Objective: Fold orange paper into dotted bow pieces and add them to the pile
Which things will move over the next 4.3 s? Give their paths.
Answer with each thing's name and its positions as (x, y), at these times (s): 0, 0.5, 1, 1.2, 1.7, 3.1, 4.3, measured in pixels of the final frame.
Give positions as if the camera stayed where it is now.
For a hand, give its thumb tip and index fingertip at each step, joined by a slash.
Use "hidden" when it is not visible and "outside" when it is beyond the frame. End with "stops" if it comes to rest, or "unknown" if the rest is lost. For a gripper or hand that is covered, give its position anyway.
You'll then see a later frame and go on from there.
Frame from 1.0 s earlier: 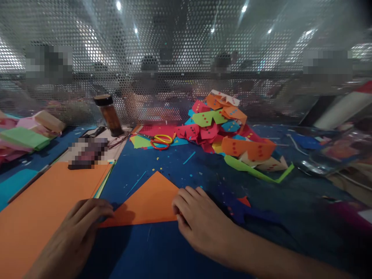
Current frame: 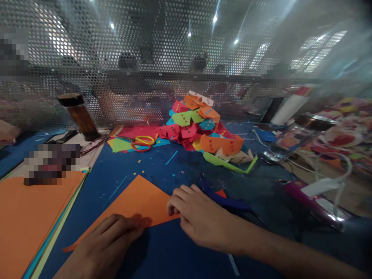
left hand: (130, 238)/(148, 232) (127, 238)/(146, 231) (127, 234)/(145, 228) (126, 229)/(143, 227) (130, 232)/(141, 233) (125, 229)/(129, 238) (106, 224)/(104, 238)
right hand: (185, 216)/(173, 217) (195, 209)/(181, 209) (168, 225)/(168, 221) (166, 222)/(167, 219) (164, 220)/(167, 220) (164, 219)/(168, 218) (167, 218)/(171, 218)

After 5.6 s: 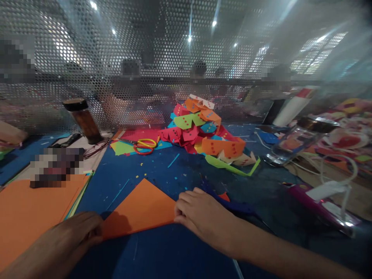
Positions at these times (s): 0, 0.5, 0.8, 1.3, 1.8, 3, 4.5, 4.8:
left hand: (100, 231)/(94, 239) (98, 230)/(93, 239) (97, 231)/(91, 240) (96, 231)/(92, 238) (90, 234)/(87, 240) (133, 225)/(130, 230) (131, 228)/(145, 233) (131, 237)/(146, 239)
right hand: (176, 219)/(180, 219) (178, 216)/(181, 218) (179, 216)/(183, 217) (179, 214)/(182, 216) (180, 214)/(183, 217) (181, 216)/(184, 217) (186, 215)/(190, 218) (186, 214)/(189, 217)

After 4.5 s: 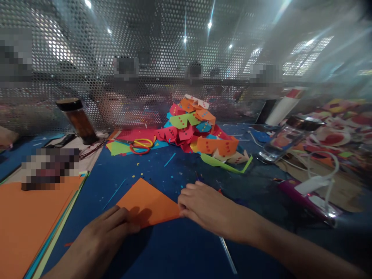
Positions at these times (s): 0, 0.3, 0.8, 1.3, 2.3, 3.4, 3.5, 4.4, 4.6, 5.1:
left hand: (128, 226)/(142, 230) (127, 235)/(143, 236) (132, 240)/(144, 232) (127, 237)/(149, 231) (125, 241)/(147, 234) (127, 234)/(152, 227) (128, 238)/(152, 228) stops
right hand: (182, 212)/(185, 214) (182, 211)/(185, 214) (180, 212)/(184, 216) (180, 211)/(184, 215) (153, 217)/(156, 218) (182, 211)/(183, 215) (183, 211)/(183, 215) (191, 210)/(188, 212) stops

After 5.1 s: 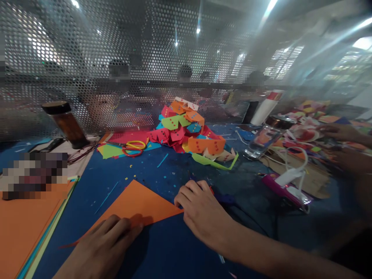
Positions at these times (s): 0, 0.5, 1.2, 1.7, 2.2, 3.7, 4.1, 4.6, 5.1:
left hand: (121, 241)/(145, 228) (119, 244)/(142, 234) (105, 254)/(134, 232) (98, 257)/(128, 233) (90, 259)/(118, 238) unknown
right hand: (183, 209)/(179, 209) (158, 232)/(146, 226) (159, 230)/(146, 226) (162, 230)/(147, 226) (161, 230)/(147, 225) (162, 230)/(147, 226) (161, 230)/(147, 227) (156, 221)/(155, 222) (158, 220)/(156, 222)

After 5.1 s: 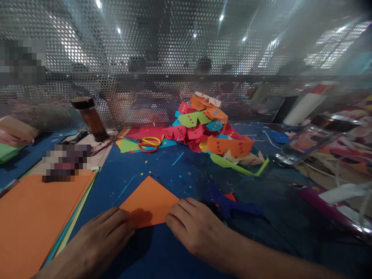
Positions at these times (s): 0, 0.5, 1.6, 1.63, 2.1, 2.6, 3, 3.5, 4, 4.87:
left hand: (131, 231)/(140, 234) (132, 228)/(133, 236) (134, 225)/(133, 227) (133, 225)/(133, 227) (134, 226)/(132, 229) (134, 226)/(132, 229) (132, 229)/(138, 229) (127, 229)/(150, 227) (129, 235)/(150, 231) (131, 241)/(150, 236)
right hand: (173, 223)/(171, 224) (171, 224)/(172, 227) (170, 218)/(172, 221) (170, 217)/(172, 220) (174, 217)/(176, 220) (177, 216)/(178, 220) (179, 214)/(180, 220) (183, 216)/(181, 219) (191, 217)/(184, 217) (170, 243)/(155, 228)

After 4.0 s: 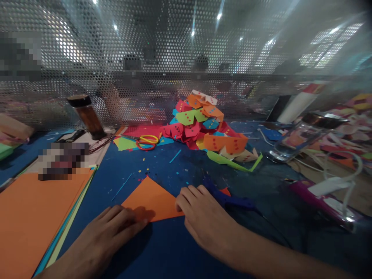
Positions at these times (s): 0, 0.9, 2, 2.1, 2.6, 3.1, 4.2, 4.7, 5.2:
left hand: (127, 229)/(148, 225) (129, 234)/(148, 229) (70, 251)/(97, 233) (91, 247)/(113, 231) (126, 227)/(140, 231) (131, 228)/(140, 229) (129, 226)/(147, 226) (135, 233)/(153, 228) (139, 235)/(155, 229)
right hand: (188, 211)/(181, 211) (168, 236)/(153, 222) (170, 234)/(154, 222) (170, 234)/(154, 223) (169, 221)/(165, 221) (167, 222)/(167, 223) (169, 221)/(157, 217) (167, 232)/(157, 222) (171, 234)/(160, 223)

